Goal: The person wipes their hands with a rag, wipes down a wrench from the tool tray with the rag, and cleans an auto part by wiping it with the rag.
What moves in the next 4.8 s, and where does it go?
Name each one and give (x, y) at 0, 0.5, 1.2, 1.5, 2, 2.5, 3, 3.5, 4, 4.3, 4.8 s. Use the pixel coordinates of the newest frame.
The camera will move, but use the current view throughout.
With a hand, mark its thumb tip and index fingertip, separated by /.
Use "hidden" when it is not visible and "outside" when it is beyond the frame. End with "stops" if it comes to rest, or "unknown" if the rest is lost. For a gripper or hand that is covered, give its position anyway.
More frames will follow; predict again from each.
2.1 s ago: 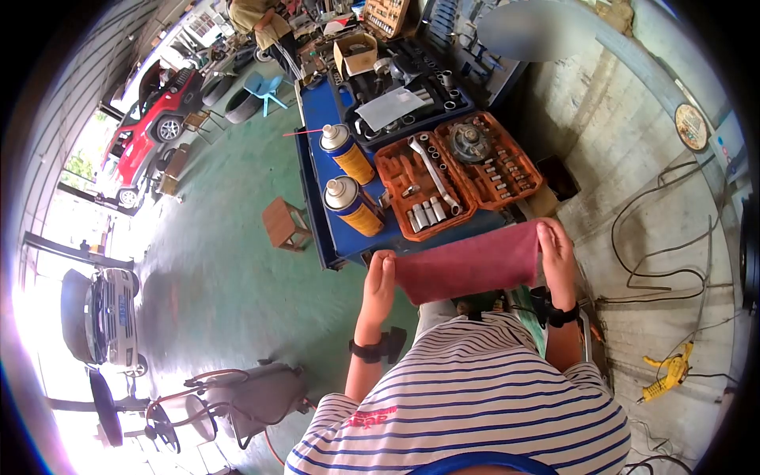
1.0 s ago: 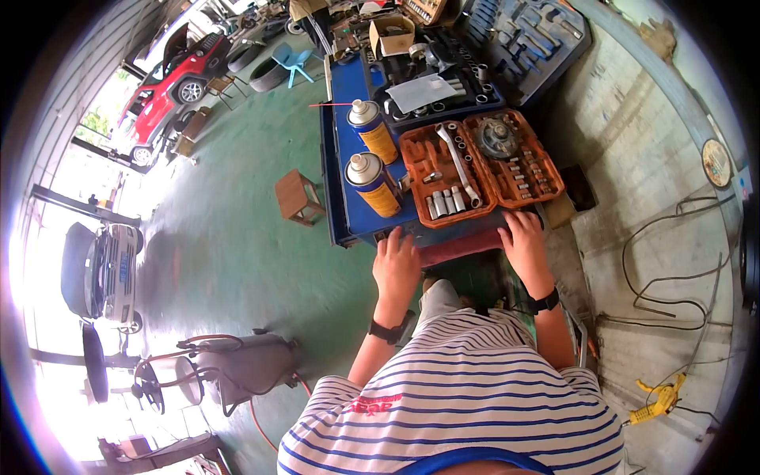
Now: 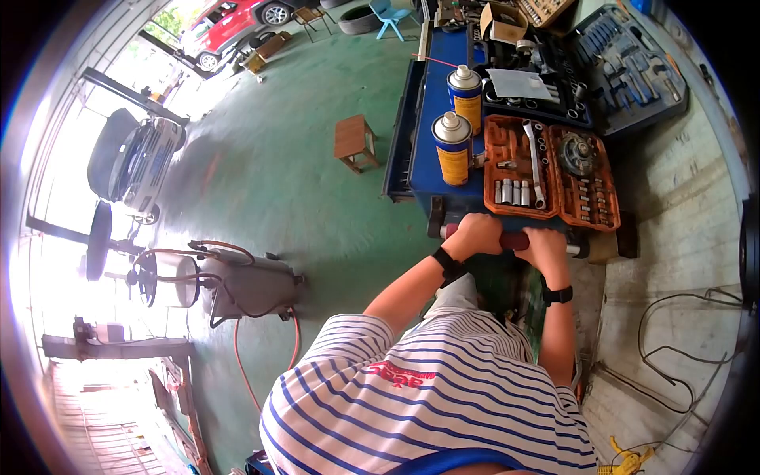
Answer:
dark red rag: (503, 240) (507, 239) (501, 243) (500, 243) (506, 259) (517, 199) (514, 207) (506, 240) (465, 244) (458, 247) (465, 243)
left hand: (494, 247)/(489, 239) (496, 252)/(492, 236) (482, 248)/(494, 226) (477, 250)/(494, 230) (479, 258)/(500, 242) (501, 205)/(515, 183) (494, 215)/(507, 186) (480, 248)/(502, 224) (446, 234)/(470, 224) (438, 228)/(461, 225) (441, 222)/(468, 217)
right hand: (518, 251)/(527, 240) (519, 251)/(524, 235) (514, 253)/(520, 227) (515, 258)/(519, 232) (516, 271)/(516, 245) (527, 211)/(525, 181) (528, 222)/(524, 200) (521, 246)/(516, 232) (548, 195)/(557, 183) (536, 190)/(545, 189) (540, 181)/(545, 184)

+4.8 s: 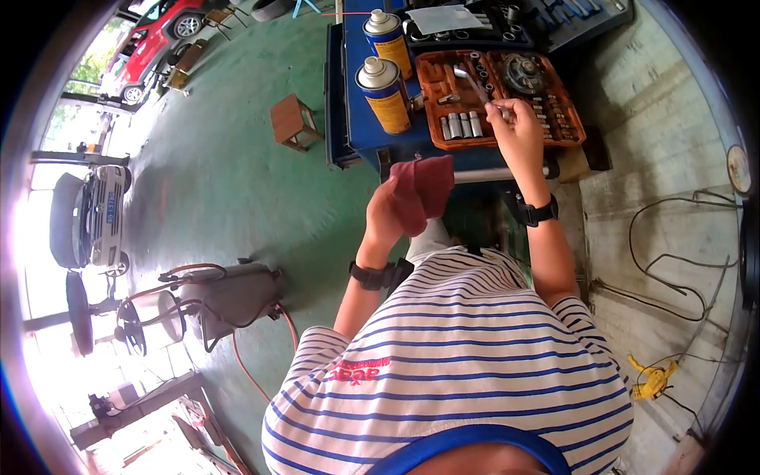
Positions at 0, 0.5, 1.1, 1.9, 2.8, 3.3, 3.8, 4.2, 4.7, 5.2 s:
dark red rag: (422, 190) (468, 191) (475, 197) (468, 190) (476, 198) (491, 203) (500, 205) (490, 177) (483, 164) (481, 182)
long silver ring wrench: (481, 93) (475, 128) (477, 129) (486, 137) (493, 138) (528, 156) (510, 147) (475, 142) (458, 135) (452, 138)
left hand: (390, 174)/(418, 161) (448, 148)/(476, 145) (475, 173)/(482, 169) (479, 192)/(473, 189) (475, 179)/(482, 183) (486, 194)/(495, 195) (508, 194)/(506, 191) (486, 166)/(490, 159) (468, 158)/(474, 142) (473, 157)/(483, 144)
right hand: (488, 106)/(495, 108) (484, 175)/(481, 149) (506, 183)/(508, 159) (490, 176)/(489, 181) (495, 168)/(502, 161) (524, 167)/(507, 154) (502, 163)/(494, 158) (503, 170)/(509, 149) (474, 190)/(476, 179) (491, 168)/(489, 155)

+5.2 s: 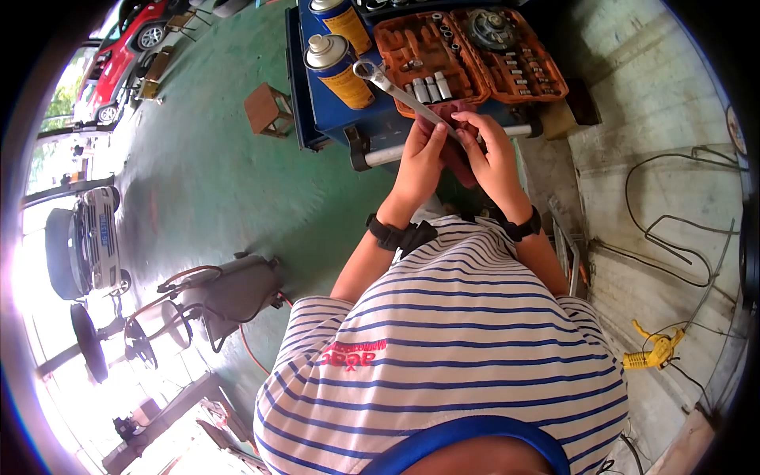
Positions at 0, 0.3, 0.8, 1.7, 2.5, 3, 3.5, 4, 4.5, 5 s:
dark red rag: (454, 148) (445, 129) (460, 128) (360, 119) (321, 146) (332, 137) (349, 139) (355, 147) (366, 143) (374, 150)
long silver ring wrench: (416, 106) (412, 109) (422, 106) (412, 138) (385, 158) (384, 158) (411, 137) (414, 139) (418, 144) (441, 143)
left hand: (441, 122)/(451, 107) (430, 115)/(438, 105) (449, 114)/(448, 113) (327, 91)/(341, 92) (263, 148)/(304, 118) (261, 131)/(309, 117) (307, 112)/(344, 111) (318, 114)/(349, 115) (325, 112)/(351, 112) (343, 105)/(372, 112)
right hand: (463, 132)/(459, 118) (472, 155)/(479, 141) (462, 163)/(472, 167) (481, 167)/(493, 166) (465, 153)/(480, 189) (450, 190)/(454, 189) (491, 148)/(487, 125) (477, 159)/(472, 136) (485, 164)/(484, 151) (504, 161)/(503, 146)

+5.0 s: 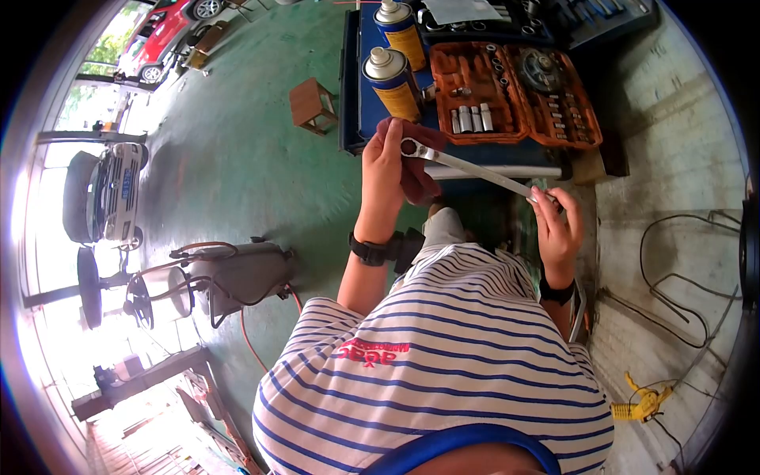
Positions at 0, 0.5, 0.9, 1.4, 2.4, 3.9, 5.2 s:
dark red rag: (414, 167) (425, 165) (428, 173) (431, 173) (430, 175) (432, 177) (405, 148)
long silver ring wrench: (477, 172) (487, 178) (527, 118) (499, 86) (496, 85) (489, 85) (489, 85)
black round car horn: (540, 71) (540, 71) (540, 71) (540, 71) (540, 71) (536, 69) (454, 165)
left hand: (394, 119)/(419, 131) (410, 120)/(431, 141) (415, 138)/(432, 160) (420, 141)/(432, 162) (422, 138)/(433, 158) (428, 143)/(433, 161) (419, 156)/(415, 148)
right hand: (531, 200)/(534, 186) (532, 211)/(541, 199) (544, 167)/(551, 160) (509, 116)/(512, 111) (500, 128)/(511, 109) (520, 79)/(547, 52) (457, 194)/(435, 182)

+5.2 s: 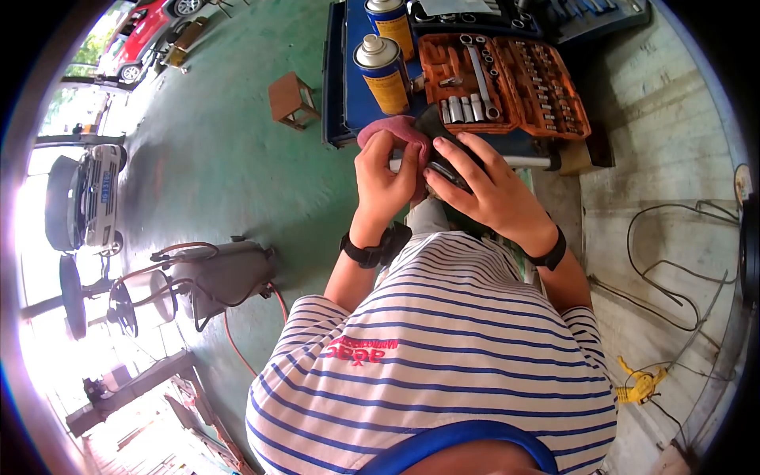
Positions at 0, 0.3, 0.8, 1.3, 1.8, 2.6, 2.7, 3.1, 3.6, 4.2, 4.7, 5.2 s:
dark red rag: (398, 137) (403, 143) (393, 150) (380, 139) (411, 151) (420, 161) (422, 158) (423, 157) (439, 173) (448, 129) (454, 134) (452, 149)
black round car horn: (449, 154) (448, 154) (446, 155) (433, 148) (451, 144) (476, 150) (482, 157) (484, 159) (492, 146) (514, 154) (523, 143) (508, 141)
left hand: (412, 145)/(408, 137) (413, 153)/(414, 139) (402, 146)/(402, 125) (382, 126)/(382, 113) (374, 120)/(409, 109) (421, 138)/(428, 125) (427, 138)/(433, 124) (433, 132)/(436, 126) (416, 124)/(441, 136) (466, 174)/(466, 161) (451, 173)/(461, 155) (433, 175)/(454, 158)
right hand: (452, 184)/(432, 171) (456, 183)/(431, 171) (460, 185)/(437, 180) (444, 221)/(468, 121) (450, 178)/(453, 141) (470, 180)/(478, 174) (473, 196)/(533, 144) (481, 196)/(498, 131) (471, 180)/(508, 130) (493, 184)/(529, 129) (511, 167)/(550, 125) (481, 160)/(517, 124)

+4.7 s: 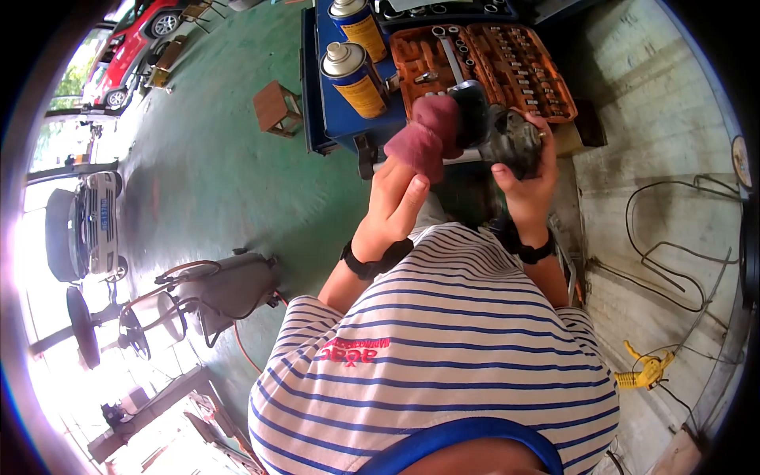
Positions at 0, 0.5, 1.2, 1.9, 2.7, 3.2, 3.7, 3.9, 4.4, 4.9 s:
dark red rag: (425, 137) (426, 151) (393, 160) (400, 169) (413, 162) (392, 172) (384, 143) (381, 143) (400, 141) (412, 156)
black round car horn: (501, 135) (485, 135) (459, 149) (457, 147) (466, 138) (458, 132) (421, 141) (418, 153) (441, 158) (462, 139)
left hand: (425, 178)/(436, 157) (407, 183)/(431, 159) (423, 213)/(416, 170) (406, 212)/(415, 183) (444, 215)/(438, 177) (390, 202)/(396, 170) (448, 209)/(387, 116) (435, 200)/(405, 122) (441, 207)/(422, 127) (437, 179)/(425, 150)
right hand: (489, 163)/(528, 113) (459, 158)/(491, 117) (456, 170)/(447, 171) (436, 173)/(453, 161) (444, 163)/(481, 105) (435, 155)/(480, 93) (422, 182)/(414, 136) (424, 206)/(407, 173) (430, 204)/(441, 132) (446, 176)/(460, 119)

